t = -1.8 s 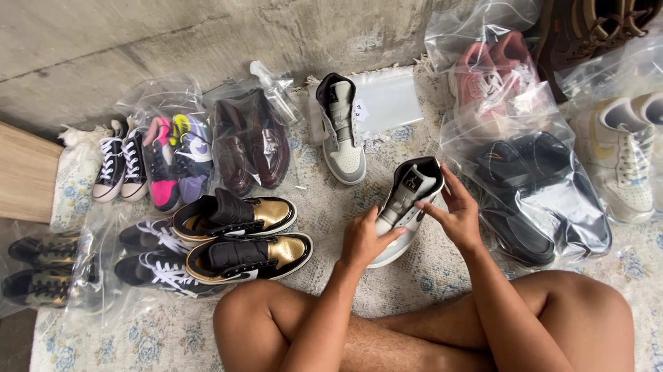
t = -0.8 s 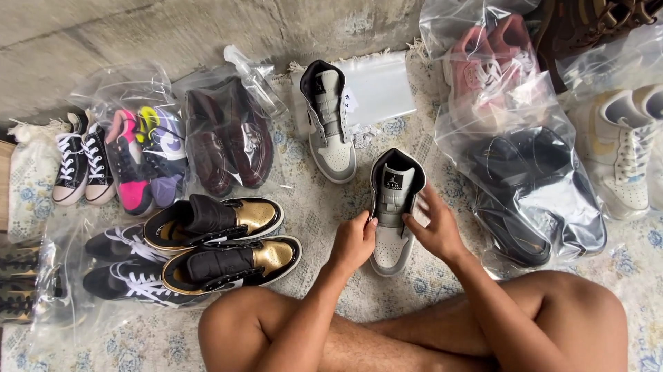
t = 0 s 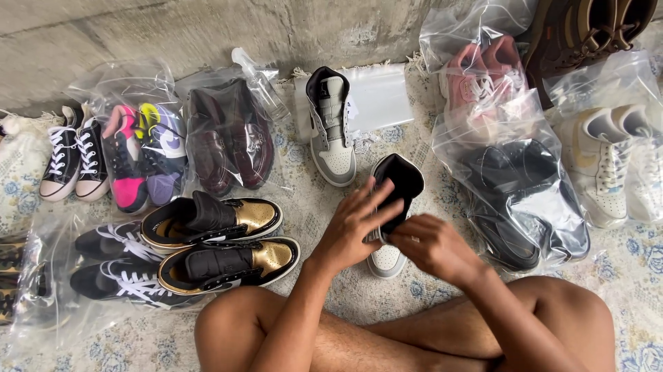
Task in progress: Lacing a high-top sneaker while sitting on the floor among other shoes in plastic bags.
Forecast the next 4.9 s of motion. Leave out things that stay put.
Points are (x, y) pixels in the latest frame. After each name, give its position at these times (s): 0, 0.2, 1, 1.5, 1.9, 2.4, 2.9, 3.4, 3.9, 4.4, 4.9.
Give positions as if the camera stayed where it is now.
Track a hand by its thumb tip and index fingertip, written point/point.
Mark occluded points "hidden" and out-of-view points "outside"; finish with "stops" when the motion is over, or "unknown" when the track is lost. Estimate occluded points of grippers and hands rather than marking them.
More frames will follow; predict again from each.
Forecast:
gray and white high-top sneaker: (394, 212) (393, 214) (394, 219) (398, 214) (399, 216) (394, 217) (418, 214) (395, 237) (416, 220) (376, 218) (373, 224)
left hand: (381, 238)/(404, 201) (381, 260)/(385, 254) (373, 217)/(369, 206) (386, 204)/(382, 187) (366, 215)/(396, 196) (386, 228)/(388, 194) (411, 233)/(417, 200) (381, 213)/(370, 183) (373, 191)/(347, 187) (370, 215)/(377, 200) (364, 215)/(374, 200)
right hand: (396, 242)/(391, 240) (399, 272)/(395, 269) (408, 226)/(414, 213) (421, 245)/(416, 190) (405, 244)/(402, 205) (401, 232)/(416, 198) (408, 220)/(424, 198) (406, 248)/(400, 227) (424, 229)/(427, 207) (375, 263)/(384, 215) (381, 221)/(398, 174)

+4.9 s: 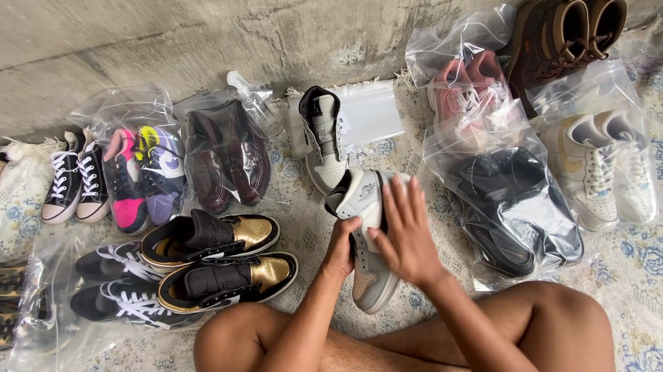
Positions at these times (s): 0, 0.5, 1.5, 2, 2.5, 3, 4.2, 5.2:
gray and white high-top sneaker: (368, 232) (357, 217) (401, 237) (385, 222) (392, 217) (380, 221) (404, 218) (405, 215)
left hand: (358, 223)/(368, 209) (335, 204)/(352, 198) (393, 253)/(409, 212) (357, 198)/(358, 180) (383, 213)/(346, 166) (371, 204)/(338, 189) (400, 237)/(375, 207) (397, 244)/(372, 201)
right hand: (373, 227)/(389, 182) (364, 250)/(366, 205) (414, 271)/(412, 214) (419, 247)/(398, 226) (390, 258)/(398, 224) (390, 284)/(387, 230) (406, 239)/(439, 204) (448, 222)/(468, 195)

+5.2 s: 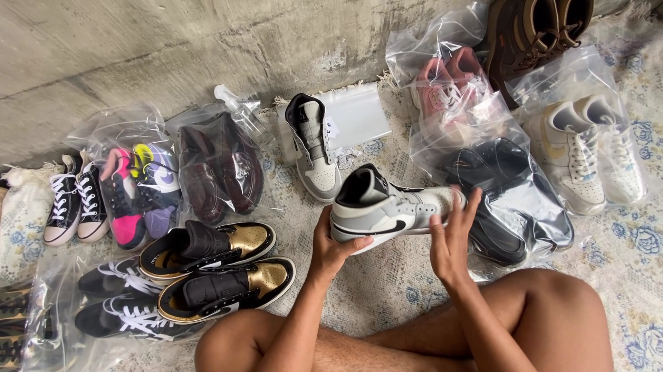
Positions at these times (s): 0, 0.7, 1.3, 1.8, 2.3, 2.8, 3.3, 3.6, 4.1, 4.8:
gray and white high-top sneaker: (388, 212) (393, 219) (385, 229) (383, 233) (381, 236) (383, 234) (381, 245) (380, 248) (379, 247) (376, 241)
left hand: (382, 241)/(356, 202) (362, 244)/(348, 200) (380, 238)/(359, 180) (369, 232)/(366, 200) (359, 232)/(363, 203) (356, 270)/(372, 266) (361, 291)/(369, 289) (360, 289)/(370, 289) (362, 293)/(372, 288) (366, 255)/(366, 244)
right hand: (432, 215)/(450, 188) (447, 209)/(450, 204) (380, 267)/(395, 251) (386, 250)/(405, 238) (391, 218)/(407, 187) (387, 286)/(373, 282) (383, 231)/(385, 230) (381, 230)/(386, 235) (383, 226)/(381, 226) (443, 271)/(445, 258)

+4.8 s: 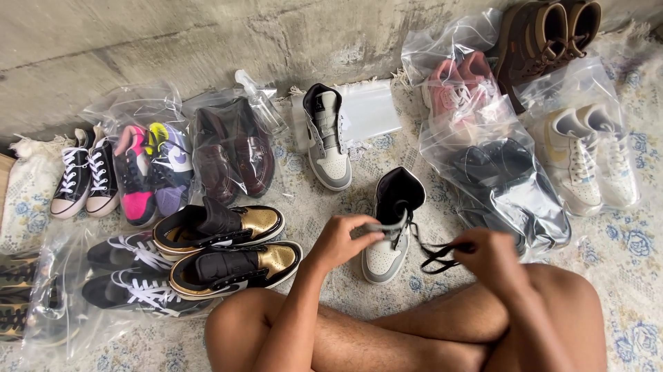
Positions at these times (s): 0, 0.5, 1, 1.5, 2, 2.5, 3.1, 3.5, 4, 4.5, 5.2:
gray and white high-top sneaker: (392, 224) (395, 229) (391, 225) (391, 223) (393, 219) (387, 214) (403, 218) (391, 225) (388, 227) (413, 233) (394, 254)
black shoelace: (437, 253) (423, 267) (415, 276) (427, 266) stops
left hand: (382, 237)/(382, 227) (384, 236)/(385, 226) (383, 215)/(379, 186) (388, 213)/(379, 194) (414, 239)/(371, 191) (395, 221)/(373, 190) (400, 221)/(390, 199) (388, 197)/(382, 213) (421, 214)/(390, 202) (415, 213)/(405, 181) (390, 218)/(366, 193)
right hand: (451, 257)/(454, 246) (406, 245)/(414, 231) (414, 297)/(418, 295) (409, 206)/(413, 195) (399, 199)/(398, 190) (425, 206)/(434, 192) (426, 226)/(421, 209) (414, 223)/(421, 203) (409, 233)/(421, 207) (441, 202)/(413, 200) (404, 243)/(382, 225)

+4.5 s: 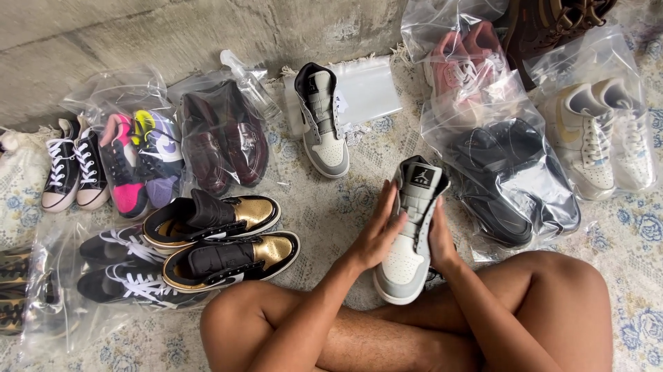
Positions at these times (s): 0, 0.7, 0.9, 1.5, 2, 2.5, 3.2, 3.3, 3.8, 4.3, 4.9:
gray and white high-top sneaker: (410, 228) (390, 249) (393, 249) (427, 204) (403, 229) (400, 188) (393, 194) stops
black shoelace: (434, 275) (434, 275) (434, 275) (434, 275) (434, 275) (434, 275) (434, 275) (434, 275) (440, 279) (490, 260) (419, 240)
left hand: (411, 210)/(401, 174) (385, 213)/(361, 185) (385, 205)/(360, 184) (427, 238)/(419, 199) (384, 196)/(366, 165) (405, 204)/(391, 178) (385, 238)/(368, 193) (382, 235)/(366, 195) (372, 221)/(367, 195) (404, 227)/(405, 233) (226, 219)/(240, 239)
right hand: (441, 194)/(412, 191) (401, 237)/(379, 218) (399, 264)/(392, 220) (420, 215)/(433, 191) (404, 244)/(398, 213) (377, 198)/(420, 166) (423, 225)/(425, 220) (413, 244)/(422, 240) (406, 235)/(406, 232) (418, 202)/(419, 207) (426, 214)/(431, 217)

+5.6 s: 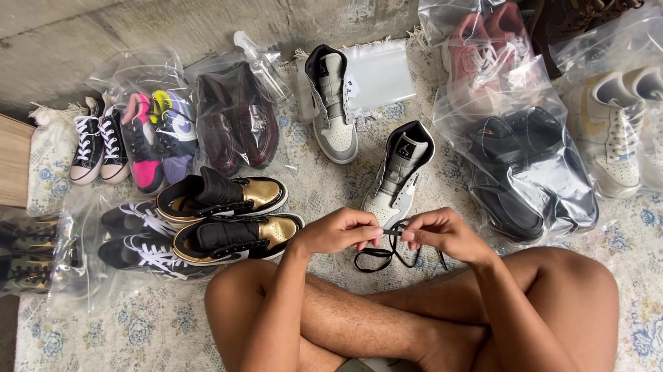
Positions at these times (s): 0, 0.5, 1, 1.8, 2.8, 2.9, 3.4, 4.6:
black shoelace: (393, 243) (381, 218) (401, 235) (395, 221) (397, 225) (396, 220) (400, 226) (409, 232)
left hand: (378, 230)/(377, 246) (218, 194)/(229, 210) (391, 233)/(391, 247) (271, 184)/(275, 198) (316, 199)/(317, 208) (301, 188)/(302, 197) (372, 224)/(370, 223) (379, 225)/(388, 202)
right hand: (406, 237)/(404, 242) (448, 225)/(449, 227) (390, 224)/(382, 225) (447, 232)/(450, 237) (420, 228)/(425, 236) (430, 228)/(438, 233) (391, 232)/(382, 213) (390, 223)/(388, 230)

